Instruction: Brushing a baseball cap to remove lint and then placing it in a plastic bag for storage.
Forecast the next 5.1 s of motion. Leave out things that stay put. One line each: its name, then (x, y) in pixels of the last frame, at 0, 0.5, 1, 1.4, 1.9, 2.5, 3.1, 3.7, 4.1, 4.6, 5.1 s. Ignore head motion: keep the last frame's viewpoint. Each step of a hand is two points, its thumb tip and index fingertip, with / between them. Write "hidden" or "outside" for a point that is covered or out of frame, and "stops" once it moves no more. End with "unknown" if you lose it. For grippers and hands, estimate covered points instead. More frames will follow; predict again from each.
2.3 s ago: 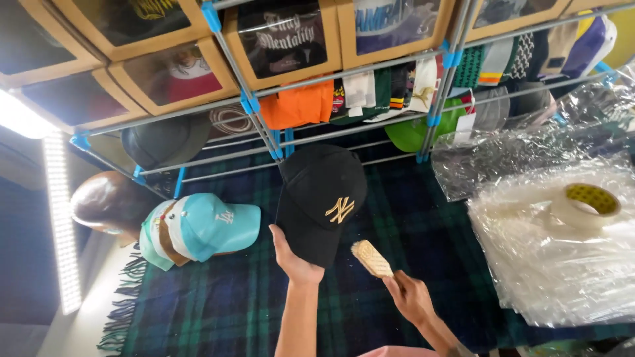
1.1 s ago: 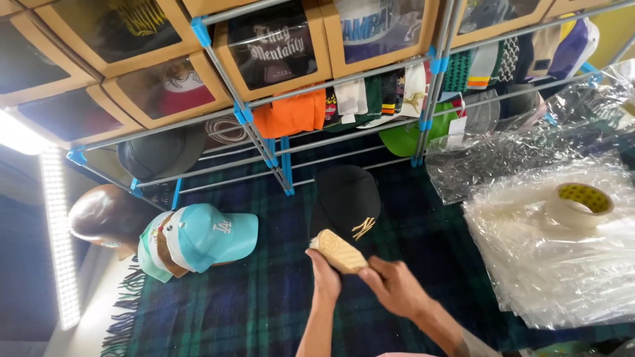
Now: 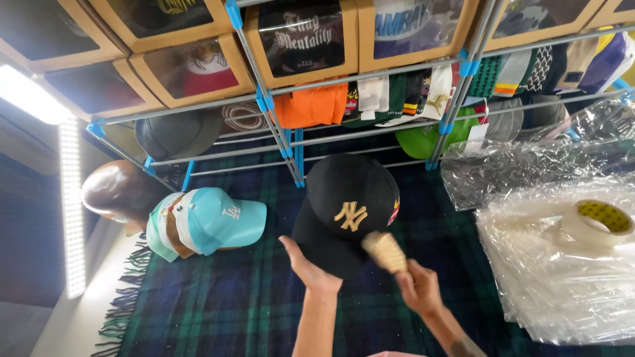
black NY baseball cap: (345, 210) (367, 212) (362, 209) (357, 201) (327, 198) (324, 207) (338, 220) (340, 220) (352, 221) (368, 233) (369, 218)
wooden brush: (388, 255) (354, 219) (350, 212) (339, 208) (354, 284) (389, 233) (378, 240) (394, 237) (383, 229) (389, 199) (420, 169)
left hand: (284, 238)/(316, 210) (333, 255)/(346, 239) (309, 250)/(337, 234) (327, 252)/(316, 238) (263, 228)/(294, 202) (265, 239)/(294, 208) (281, 244)/(312, 215) (286, 248)/(316, 219) (322, 275)/(331, 247) (353, 275)/(351, 226) (351, 279)/(341, 234)
right hand: (402, 272)/(409, 283) (368, 239)/(376, 263) (366, 235)/(376, 254) (359, 229)/(370, 248) (373, 289)/(388, 295) (398, 246)/(410, 259) (393, 256)/(408, 270) (409, 255)/(410, 268) (404, 242)/(414, 255) (423, 213)/(426, 224) (443, 190)/(455, 211)

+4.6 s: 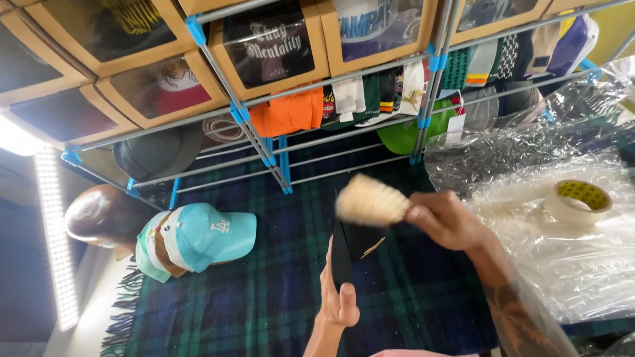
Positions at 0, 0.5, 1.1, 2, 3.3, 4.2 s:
black NY baseball cap: (357, 240) (357, 224) (354, 229) (336, 234) (309, 230) (340, 227)
wooden brush: (376, 202) (406, 168) (391, 187) (403, 195) (352, 228) (395, 199)
left hand: (345, 284)/(340, 234) (344, 288)/(331, 242) (338, 291)/(330, 240) (296, 278)/(313, 265) (352, 262)/(347, 256) (296, 261)/(313, 223)
right hand: (411, 213)/(416, 223) (430, 187)/(444, 206) (422, 206)/(437, 219) (420, 218)/(424, 236) (364, 251)/(366, 268) (408, 219)/(397, 239)

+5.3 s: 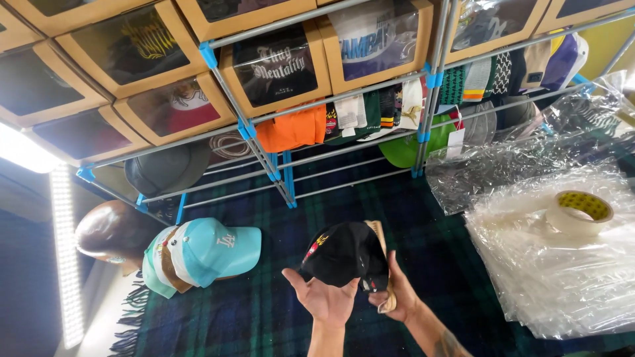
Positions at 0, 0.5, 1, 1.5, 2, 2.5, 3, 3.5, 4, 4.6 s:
black NY baseball cap: (344, 256) (339, 247) (348, 247) (348, 257) (344, 247) (345, 246) (330, 253) (358, 249) (345, 249) (340, 243)
wooden brush: (383, 254) (391, 225) (419, 215) (388, 226) (382, 216) (357, 267) (427, 226) (374, 211) (357, 275) (367, 205)
left hand: (285, 271)/(331, 239) (304, 258)/(320, 246) (317, 271)/(332, 264) (327, 244)/(340, 224) (328, 245)/(336, 221) (319, 242)/(346, 227) (338, 242)/(342, 224) (343, 236)/(350, 218) (325, 235)/(337, 219) (322, 229)/(336, 213)
right hand: (390, 251)/(363, 265) (378, 254)/(376, 244) (401, 251)/(402, 238) (395, 252)/(396, 241) (399, 258)/(395, 237) (391, 277)/(382, 255) (433, 251)/(424, 240) (397, 251)/(388, 236) (389, 281)/(377, 254) (386, 241)/(382, 208)

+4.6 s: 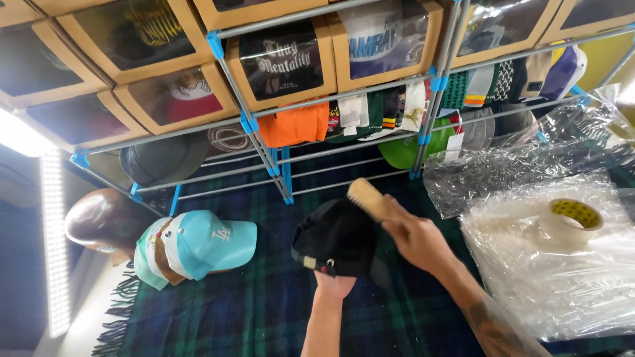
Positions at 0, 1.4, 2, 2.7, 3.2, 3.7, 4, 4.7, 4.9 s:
black NY baseball cap: (337, 240) (355, 234) (348, 235) (344, 253) (330, 253) (323, 256) (326, 268) (361, 270) (370, 264)
wooden brush: (370, 201) (406, 227) (406, 238) (403, 256) stops
white slotted cap insert: hidden (351, 228) (343, 231) (344, 241) (345, 261) (430, 211) (423, 190) stops
left hand: (321, 225)/(335, 210) (343, 261)/(340, 257) (339, 268)/(337, 263) (328, 284)/(333, 297) (321, 279)/(327, 290) (311, 279)/(320, 285) (314, 284)/(314, 282) (342, 285)/(348, 288) (346, 296)/(338, 295)
right hand: (383, 239)/(381, 206) (394, 248)/(397, 251) (391, 258)/(392, 246) (347, 222)/(339, 218) (356, 260)/(351, 256) (435, 181)/(434, 176) (401, 215)/(408, 218) (356, 262)/(355, 260) (356, 193)/(355, 190)

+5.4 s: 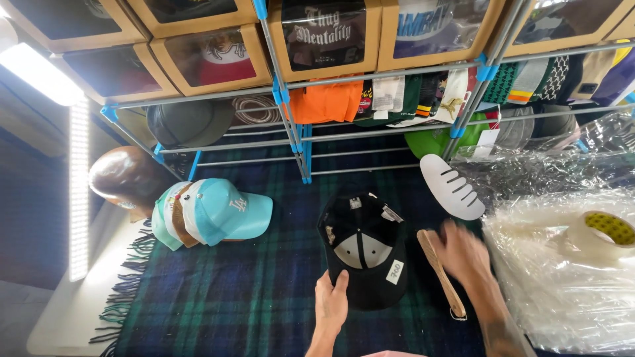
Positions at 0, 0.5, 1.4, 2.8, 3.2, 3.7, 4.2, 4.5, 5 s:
black NY baseball cap: (363, 249) (376, 236) (369, 247) (364, 232) (369, 227) (363, 252) (342, 256) (348, 248) (372, 226)
wooden brush: (438, 266) (409, 239) (409, 226) (418, 224) (453, 208) (387, 245) (403, 242) (404, 239) (393, 261)
left hand: (344, 270)/(350, 278) (353, 261)/(345, 255) (343, 246)/(342, 245) (328, 242)/(330, 244) (345, 268)/(345, 267) (329, 243)/(328, 238) (334, 219)/(340, 220) (332, 218)/(344, 217) (336, 224)/(347, 225)
right hand: (425, 233)/(440, 241) (412, 264)/(408, 256) (410, 248)/(406, 241) (392, 236)/(396, 230) (388, 213)/(373, 220) (364, 265)/(361, 255) (375, 259)/(375, 247) (370, 257)/(375, 248) (357, 245)/(346, 265)

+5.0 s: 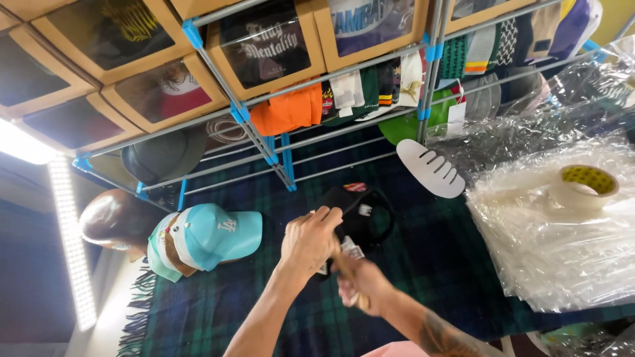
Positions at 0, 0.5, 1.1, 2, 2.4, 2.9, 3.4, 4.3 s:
black NY baseball cap: (355, 222) (344, 230) (353, 230) (354, 237) (352, 248) (368, 247) (405, 265) (368, 236)
wooden brush: (342, 263) (349, 237) (390, 166) (340, 222) (364, 195) (403, 180) (341, 252) (357, 188)
left hand: (321, 227)/(331, 226) (315, 213)/(312, 214) (307, 209)/(311, 211) (327, 228)/(337, 232) (310, 226)/(322, 235) (311, 234)/(317, 230) (364, 279)/(365, 243) (361, 269)/(352, 246)
right hand: (349, 242)/(341, 264) (357, 247)/(361, 262) (382, 203)/(389, 204) (363, 238)/(362, 220) (378, 219)/(376, 205) (412, 204)/(383, 199) (372, 254)/(357, 244) (368, 221)/(376, 191)

